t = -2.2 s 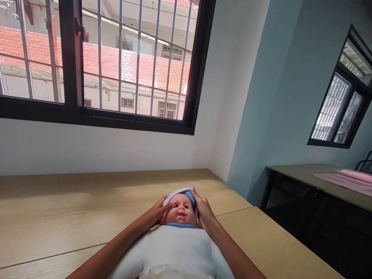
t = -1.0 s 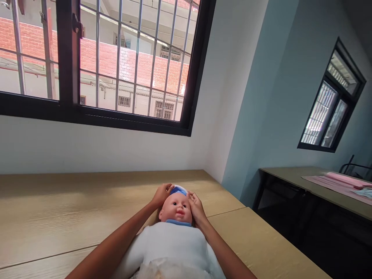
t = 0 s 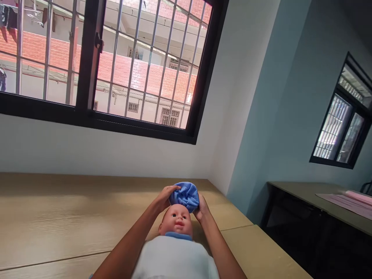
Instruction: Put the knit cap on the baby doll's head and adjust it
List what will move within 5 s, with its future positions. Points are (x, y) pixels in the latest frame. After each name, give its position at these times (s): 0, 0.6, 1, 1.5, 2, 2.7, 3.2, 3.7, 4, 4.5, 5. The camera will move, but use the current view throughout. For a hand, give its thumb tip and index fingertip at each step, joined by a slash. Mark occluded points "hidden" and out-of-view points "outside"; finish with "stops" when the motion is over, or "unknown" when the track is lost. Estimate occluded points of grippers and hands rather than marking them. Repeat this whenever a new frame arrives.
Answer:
blue and white knit cap: (185, 195) (180, 185) (177, 182) (184, 184) (185, 190) (178, 191) (177, 204) (181, 202) (177, 198) (178, 204) (181, 205)
right hand: (190, 190)/(188, 193) (195, 184)/(192, 185) (179, 193)/(186, 177) (192, 190)/(191, 183) (192, 188)/(192, 184) (187, 198)/(188, 197) (191, 218)/(192, 215) (187, 206)/(185, 203) (179, 203)/(175, 198) (191, 213)/(190, 215) (195, 220)/(194, 219)

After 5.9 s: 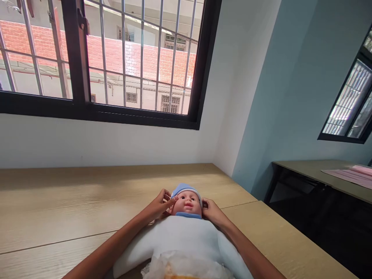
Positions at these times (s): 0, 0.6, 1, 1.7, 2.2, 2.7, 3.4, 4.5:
left hand: (177, 197)/(171, 200) (178, 197)/(169, 201) (178, 197)/(174, 197) (177, 196)/(172, 201) (177, 193)/(177, 194) (180, 188)/(180, 192) (183, 190)/(183, 191) (183, 186)/(183, 188)
right hand: (197, 211)/(198, 209) (197, 202)/(196, 205) (202, 200)/(201, 200) (203, 201)/(205, 204) (198, 195)/(197, 194) (198, 192)/(195, 193) (196, 191)/(193, 192) (194, 189)/(190, 187)

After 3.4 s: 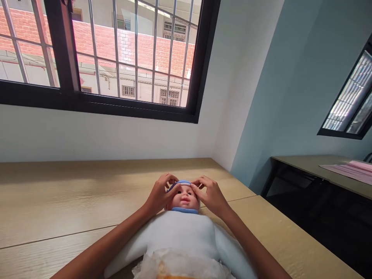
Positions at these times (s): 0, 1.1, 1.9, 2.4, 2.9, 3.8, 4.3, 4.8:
blue and white knit cap: (183, 183) (185, 180) (183, 181) (182, 183) (182, 180) (184, 175) (180, 193) (189, 171)
left hand: (180, 185)/(179, 186) (179, 181)/(179, 183) (170, 188)/(170, 189) (172, 191)/(167, 196) (174, 190)/(176, 191) (181, 187)/(182, 183) unknown
right hand: (193, 186)/(190, 187) (192, 184)/(187, 182) (196, 193)/(193, 193) (193, 196)/(194, 201) (192, 190)/(191, 190) (190, 183)/(190, 178) (201, 168)/(197, 172) (205, 174)/(187, 168)

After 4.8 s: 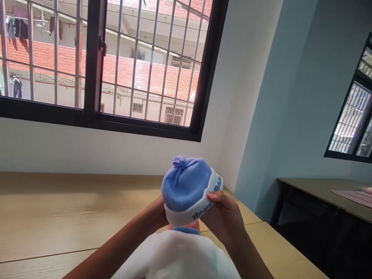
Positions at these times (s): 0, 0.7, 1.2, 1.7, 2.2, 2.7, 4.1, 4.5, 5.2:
blue and white knit cap: (189, 190) (195, 184) (174, 194) (187, 184) (181, 200) (178, 201) (168, 205) (168, 207) (184, 196)
left hand: (183, 188)/(188, 202) (191, 208)/(190, 191) (163, 182)/(169, 184) (161, 189)/(171, 182) (159, 211)/(162, 210) (166, 212)/(163, 213) (171, 219)/(168, 216) (168, 221)/(167, 220) (169, 202)/(169, 210)
right hand: (204, 194)/(188, 187) (192, 204)/(189, 179) (189, 195)/(186, 188) (205, 198)/(203, 197) (200, 210)/(199, 208) (194, 216)/(196, 211) unknown

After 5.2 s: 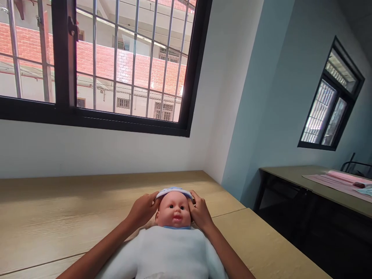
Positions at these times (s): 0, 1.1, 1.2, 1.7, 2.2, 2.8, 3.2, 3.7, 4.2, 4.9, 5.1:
blue and white knit cap: (174, 191) (173, 196) (173, 196) (174, 200) (175, 200) (174, 200) (176, 199) (173, 199) stops
left hand: (159, 199)/(159, 207) (152, 210)/(149, 217) (152, 210)/(149, 218) (152, 214)/(149, 220) (154, 214)/(152, 220) (159, 207)/(155, 213) (165, 197)/(162, 204) (158, 197)/(156, 209) (158, 198)/(157, 209) (161, 201)/(161, 209) (160, 201)/(159, 206)
right hand: (188, 199)/(185, 202) (192, 209)/(184, 204) (192, 210)/(184, 204) (192, 212)/(186, 208) (191, 215)/(185, 207) (190, 206)/(187, 206) (189, 203)/(186, 205) (190, 200)/(190, 213) (187, 201)/(186, 209) (187, 201)/(187, 211) (187, 203)/(189, 213)

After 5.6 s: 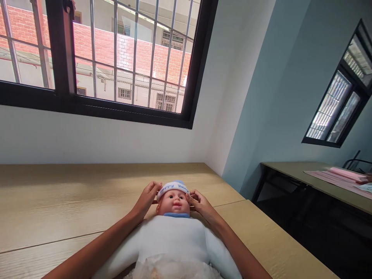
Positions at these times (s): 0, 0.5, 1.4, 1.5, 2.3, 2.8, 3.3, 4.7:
blue and white knit cap: (174, 187) (175, 186) (174, 185) (175, 183) (176, 179) (177, 180) (174, 185) (174, 186)
left hand: (162, 185)/(160, 191) (167, 189)/(162, 198) (164, 196)/(161, 189) (166, 192)/(161, 187) (164, 193)/(161, 187) (165, 194)/(163, 190) (163, 207)/(168, 198) (159, 202)/(160, 201)
right hand: (187, 195)/(188, 199) (187, 196)/(186, 202) (185, 198)/(186, 199) (185, 194)/(186, 195) (191, 190)/(190, 188) (191, 195)/(190, 190) (184, 203)/(190, 202) (191, 201)/(189, 200)

